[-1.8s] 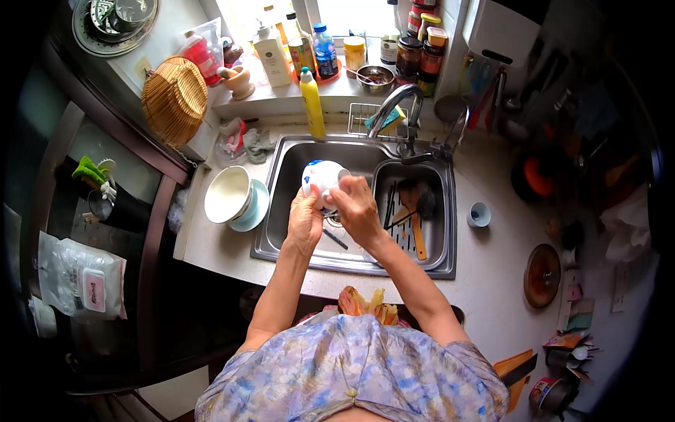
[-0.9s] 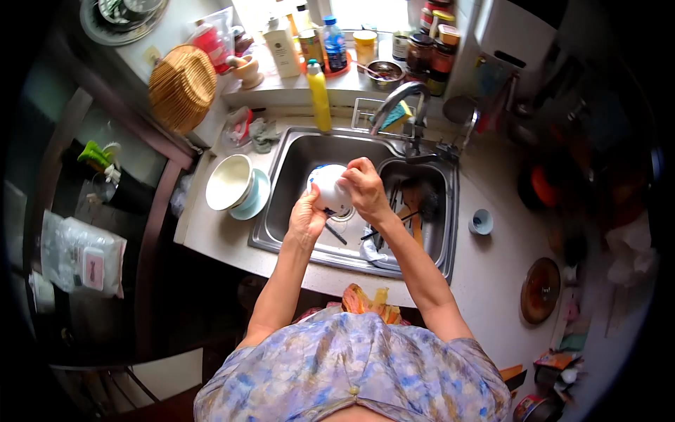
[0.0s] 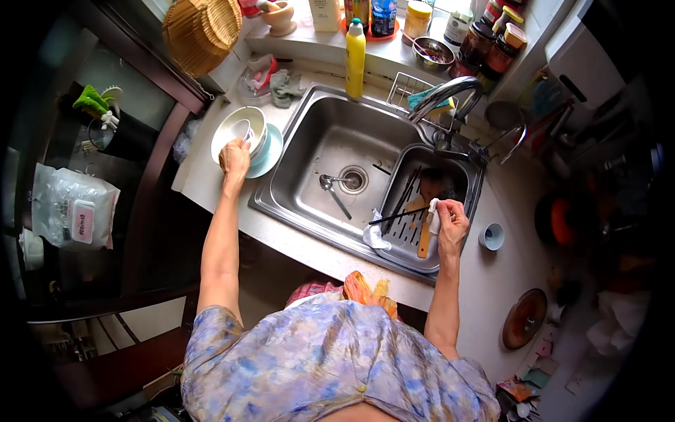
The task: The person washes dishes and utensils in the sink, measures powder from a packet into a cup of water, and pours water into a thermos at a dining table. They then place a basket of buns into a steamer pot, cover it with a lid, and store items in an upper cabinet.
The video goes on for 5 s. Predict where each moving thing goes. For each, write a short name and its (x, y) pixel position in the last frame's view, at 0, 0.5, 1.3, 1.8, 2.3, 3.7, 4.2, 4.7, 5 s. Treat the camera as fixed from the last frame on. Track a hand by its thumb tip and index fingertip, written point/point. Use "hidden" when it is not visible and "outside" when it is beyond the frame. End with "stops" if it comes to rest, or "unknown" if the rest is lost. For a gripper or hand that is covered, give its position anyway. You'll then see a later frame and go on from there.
white dishcloth: (435, 214) (433, 211) (414, 225) (420, 230) (407, 206) (454, 178) (452, 172) (457, 169) (413, 187)
black chopstick: (382, 169) (382, 169) (382, 169) (389, 178) (349, 166) hidden hidden hidden hidden
shiny metal spoon: (339, 179) (339, 179) (339, 179) (339, 179) (339, 179) (347, 177) (371, 165) (358, 179) (353, 180)
left hand: (247, 142)/(244, 144) (255, 142)/(254, 146) (365, 175)/(364, 174) (380, 176)/(386, 170) (315, 160)/(318, 157) (339, 182)/(338, 182) (374, 171)/(378, 174) (358, 191)/(361, 194) (351, 196)/(356, 196)
right hand: (440, 203)/(439, 205) (440, 201)/(436, 202) (411, 208)/(417, 223) (421, 214)/(430, 219) (405, 197)/(415, 194) (464, 166)/(479, 157) (458, 160)/(461, 163) (462, 159)/(465, 159) (419, 172)/(418, 172)

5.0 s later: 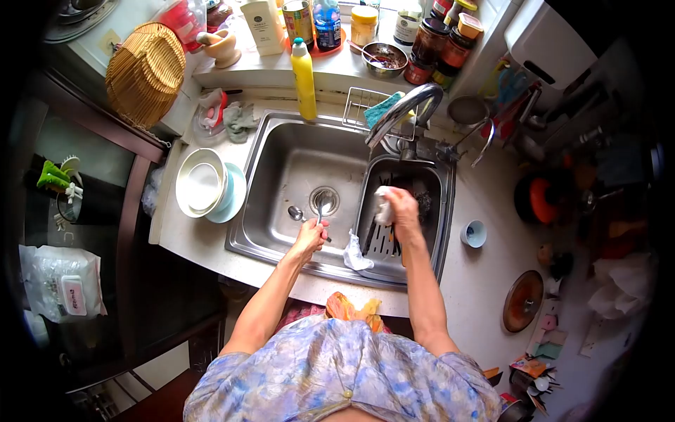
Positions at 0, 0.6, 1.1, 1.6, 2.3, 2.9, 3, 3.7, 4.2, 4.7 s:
white dishcloth: (383, 206) (336, 219) (369, 190) (348, 197) (346, 194) (354, 208) (354, 200) (348, 223) (387, 241) (407, 249)
shiny metal spoon: (322, 208) (333, 227) (343, 217) (343, 213) (342, 214) (345, 220) (345, 218) (342, 205) (364, 209) (399, 218)
left hand: (323, 224)/(328, 223) (334, 233)/(341, 240) (335, 240)/(347, 246) (338, 230)/(344, 234) (338, 225)/(338, 224) (346, 224)/(338, 240) (345, 223)/(338, 241) (338, 199)/(342, 203) (327, 176)/(333, 184) (318, 227)/(313, 234)
right hand: (387, 190)/(386, 188) (341, 213)/(346, 212) (379, 189)/(379, 187) (351, 191)/(351, 188) (350, 191)/(351, 189) (345, 199)/(345, 198) (346, 190)/(347, 189) (340, 217)/(336, 218) (382, 236)/(380, 237) (406, 240)/(412, 240)

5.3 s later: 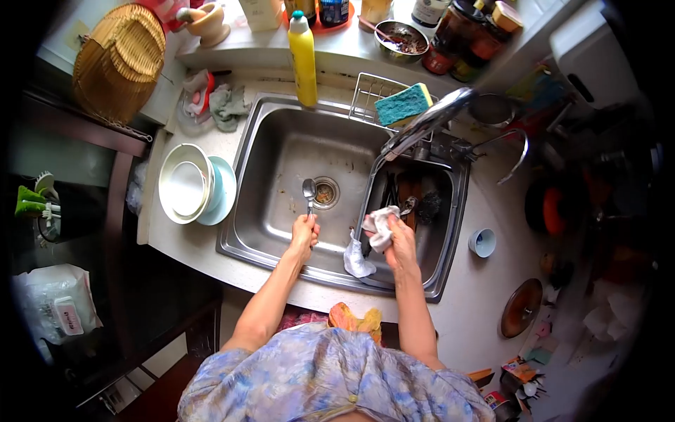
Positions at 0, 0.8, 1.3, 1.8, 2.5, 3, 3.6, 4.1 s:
white dishcloth: (381, 227) (370, 215) (375, 217) (364, 228) (424, 242) (395, 219) (410, 212) (411, 222)
metal spoon with dark handle: (310, 203) (360, 260) (382, 253) (370, 248) (436, 219) (408, 205) stops
left hand: (313, 215)/(320, 219) (352, 238)/(355, 251) (361, 244)/(360, 259) (334, 226)/(340, 233) (384, 222)/(376, 216) (380, 236)/(374, 229) (383, 234)/(378, 230) (349, 198)/(349, 192)
right hand: (385, 212)/(376, 211) (361, 217)/(365, 207) (374, 212)/(370, 212) (358, 226)/(357, 227) (421, 242)/(427, 244) (397, 222)/(400, 217) (409, 213)/(415, 209) (450, 169)/(451, 171)

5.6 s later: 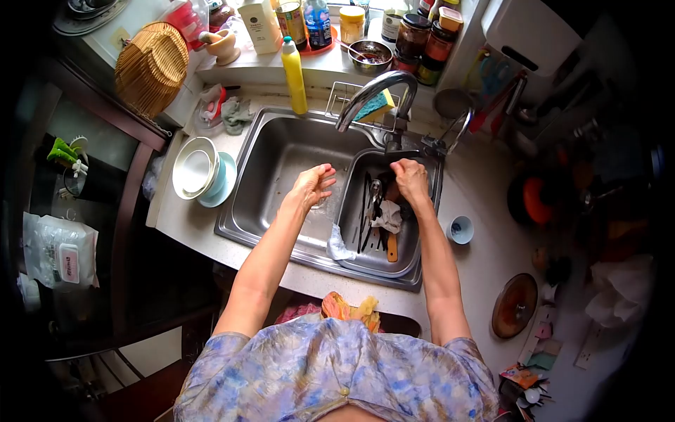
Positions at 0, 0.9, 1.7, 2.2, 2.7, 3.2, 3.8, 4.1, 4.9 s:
large white towel: hidden (625, 300) (628, 289) (627, 293) (630, 285) (624, 287) stops
left hand: (327, 165)/(330, 165) (364, 223)/(361, 208) (622, 294)/(619, 268) unknown
right hand: (395, 163)/(397, 165) (366, 233)/(372, 235) unknown

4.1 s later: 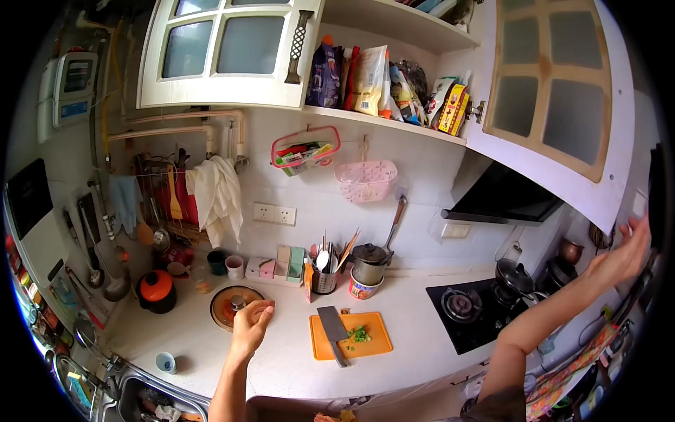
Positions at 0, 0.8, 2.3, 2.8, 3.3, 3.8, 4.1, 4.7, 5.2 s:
white cabinet door with glass panes: (554, 95) (554, 95) (554, 95) (562, 149) hidden hidden hidden hidden hidden
orange and white powder packet: hidden (374, 78) (373, 274) (313, 329) (355, 365) (414, 362) (425, 321) (446, 337) (446, 337)
cream paper food pouch: (370, 80) (354, 74) hidden hidden hidden hidden hidden hidden hidden
left hand: (271, 309)/(271, 304) (227, 353)/(227, 350) (363, 306)/(358, 297) (306, 356)/(303, 348) (350, 385)/(347, 379) (410, 378)/(405, 374) (427, 342)/(417, 337) (488, 404)/(485, 399) outside
right hand: (640, 217)/(636, 201) (359, 100)/(361, 99) (491, 260)/(480, 255) (615, 228)/(593, 196) (522, 266)/(499, 234) (511, 394)/(506, 398) outside unknown

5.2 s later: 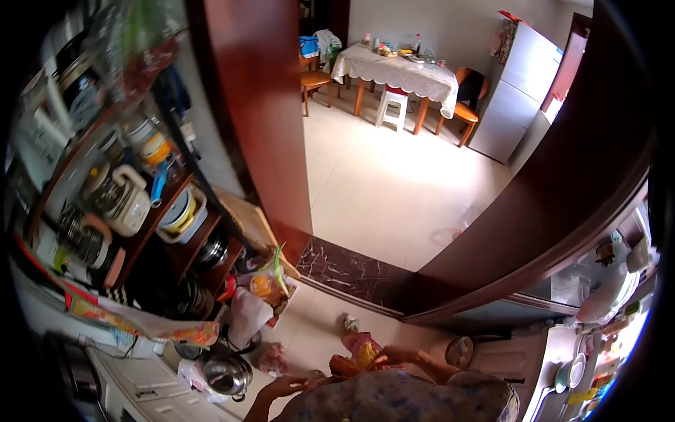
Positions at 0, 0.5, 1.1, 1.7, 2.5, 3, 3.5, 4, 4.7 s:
clear measuring cup: hidden hidden (172, 171) (168, 205) outside hidden hidden hidden hidden
left hand: (305, 387)/(305, 381) (291, 298)/(291, 294) (167, 176)/(168, 178) (166, 213)/(172, 224) outside unknown
right hand: (372, 363)/(370, 362) (371, 263)/(372, 263) (310, 264)/(310, 262) (316, 281)/(316, 282) (299, 403)/(295, 397) outside unknown

